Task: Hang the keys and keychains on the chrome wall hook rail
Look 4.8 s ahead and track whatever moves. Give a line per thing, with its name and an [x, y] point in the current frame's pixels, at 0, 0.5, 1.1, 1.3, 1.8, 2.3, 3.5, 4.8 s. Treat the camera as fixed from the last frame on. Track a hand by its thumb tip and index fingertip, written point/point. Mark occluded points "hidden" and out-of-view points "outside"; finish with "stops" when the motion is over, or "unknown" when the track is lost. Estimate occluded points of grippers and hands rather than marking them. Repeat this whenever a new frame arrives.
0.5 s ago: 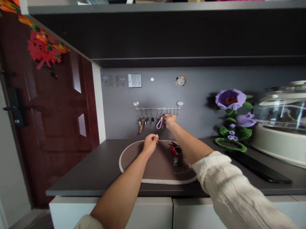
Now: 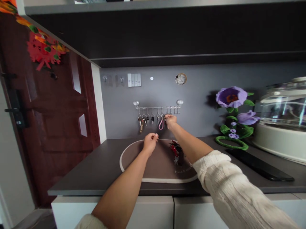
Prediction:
keychain with red strap: [174, 151] [174, 151] [174, 151] [174, 151] [174, 151] [173, 153] [172, 152] [169, 144]
left hand: [158, 134]/[158, 136] [159, 136]/[160, 138] [164, 144]/[164, 143] [166, 144]/[166, 143] [171, 146]/[170, 148] [172, 147]/[171, 148] [173, 149]/[173, 145] [168, 138]/[167, 133]

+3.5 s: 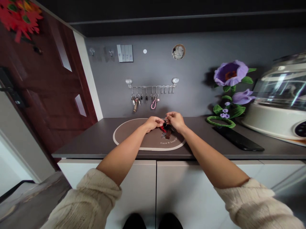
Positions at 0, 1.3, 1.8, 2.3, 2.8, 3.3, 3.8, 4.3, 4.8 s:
keychain with red strap: [163, 128] [160, 120] [161, 119] [161, 119] [163, 118] [164, 110] [163, 98] [162, 98] [161, 101]
left hand: [164, 125]/[165, 122] [160, 116]/[159, 111] [161, 115]/[160, 110] [159, 113]/[157, 108] [162, 116]/[161, 112] [156, 111]/[158, 115] [155, 111]/[156, 114] stops
right hand: [167, 116]/[166, 115] [163, 117]/[163, 117] [162, 116]/[161, 117] [165, 113]/[165, 114] [167, 110]/[166, 111] [166, 100]/[167, 102] [164, 90]/[166, 92] [164, 90]/[163, 92] [164, 94]/[163, 95]

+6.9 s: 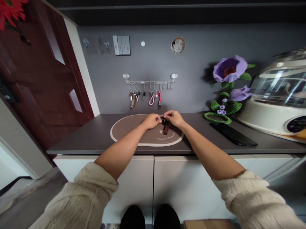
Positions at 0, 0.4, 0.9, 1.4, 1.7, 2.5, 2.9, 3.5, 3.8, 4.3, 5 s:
key bunch with brown leather strap: [165, 127] [164, 125] [162, 123] [161, 122] [161, 121] [161, 121] [161, 120] [157, 119] [158, 118] [163, 113] [166, 99]
left hand: [162, 121]/[161, 122] [159, 117]/[160, 119] [157, 113]/[158, 115] [157, 108]/[157, 109] [157, 106]/[158, 108] [159, 106]/[160, 106] [158, 104]/[159, 105] [159, 106]/[159, 108] [161, 108]/[161, 108] [156, 106]/[157, 109] [153, 107]/[155, 111]
right hand: [164, 116]/[163, 116] [163, 116]/[163, 116] [163, 117]/[162, 116] [162, 115]/[162, 114] [162, 111]/[161, 111] [163, 109]/[161, 110] [163, 109]/[162, 111] [165, 104]/[164, 106] [165, 103]/[165, 105] [166, 95]/[165, 97] [169, 85]/[168, 86]

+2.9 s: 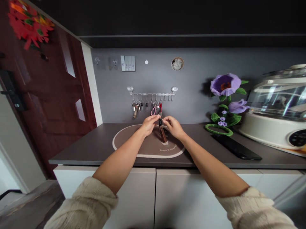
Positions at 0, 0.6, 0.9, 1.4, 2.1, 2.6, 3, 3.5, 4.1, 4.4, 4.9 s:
key bunch with brown leather strap: [162, 131] [158, 129] [159, 128] [164, 123] [166, 109] [163, 109] [163, 110] stops
left hand: [160, 116]/[160, 116] [161, 117]/[160, 119] [162, 119]/[163, 119] [157, 117]/[158, 119] [155, 118]/[156, 121] [154, 118]/[156, 122] [154, 118]/[155, 121] [154, 117]/[155, 121] [156, 121]/[157, 122] [158, 124]/[159, 125] [157, 126]/[158, 127]
right hand: [164, 120]/[164, 122] [166, 116]/[165, 117] [167, 114]/[166, 116] [167, 107]/[166, 109] [169, 98]/[169, 98] [169, 99]/[168, 100] [169, 100]/[167, 100] [169, 103]/[167, 103] [167, 113]/[167, 113] [168, 126]/[167, 125] [164, 135]/[163, 133]

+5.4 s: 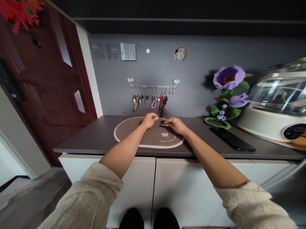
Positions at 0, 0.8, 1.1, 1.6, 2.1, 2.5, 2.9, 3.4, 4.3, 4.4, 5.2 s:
key ring with black-headed key: [163, 123] [165, 119] [166, 118] [160, 117] [160, 118] [162, 119] [163, 120] [165, 118] [170, 100] stops
left hand: [158, 118]/[159, 119] [165, 121]/[165, 120] [165, 121]/[165, 121] [160, 111]/[159, 113] [161, 111]/[159, 112] [163, 112]/[162, 113] [164, 113]/[163, 113] [164, 112]/[163, 112] [161, 113]/[161, 114] stops
right hand: [166, 125]/[163, 125] [169, 115]/[168, 113] [170, 113]/[170, 112] [170, 113]/[171, 112] [166, 119]/[166, 116] [166, 116]/[165, 115] [167, 114]/[166, 115] [167, 111]/[168, 112] [173, 93]/[173, 93] [173, 94]/[173, 94] [173, 98]/[173, 98]

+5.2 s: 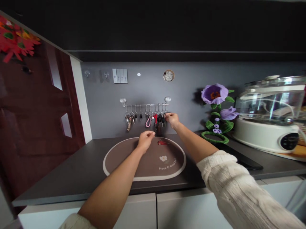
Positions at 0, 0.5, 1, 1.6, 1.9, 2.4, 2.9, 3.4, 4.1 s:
small key with dark red tag: [162, 142] [162, 142] [162, 142] [159, 143] [157, 143] [156, 142] [158, 141] [156, 137] [161, 134]
left hand: [156, 133]/[156, 134] [155, 134]/[156, 135] [154, 137]/[155, 138] [153, 140]/[154, 140] [153, 140]/[155, 140] [155, 137]/[156, 138] [157, 135]/[157, 137] [155, 132]/[155, 133] [156, 133]/[156, 133]
right hand: [166, 114]/[166, 115] [166, 122]/[165, 123] [162, 139]/[161, 138] [160, 141]/[159, 141] [159, 141]/[159, 141] [158, 136]/[158, 138] [158, 133]/[159, 132] [158, 134]/[158, 133] [162, 130]/[163, 131]

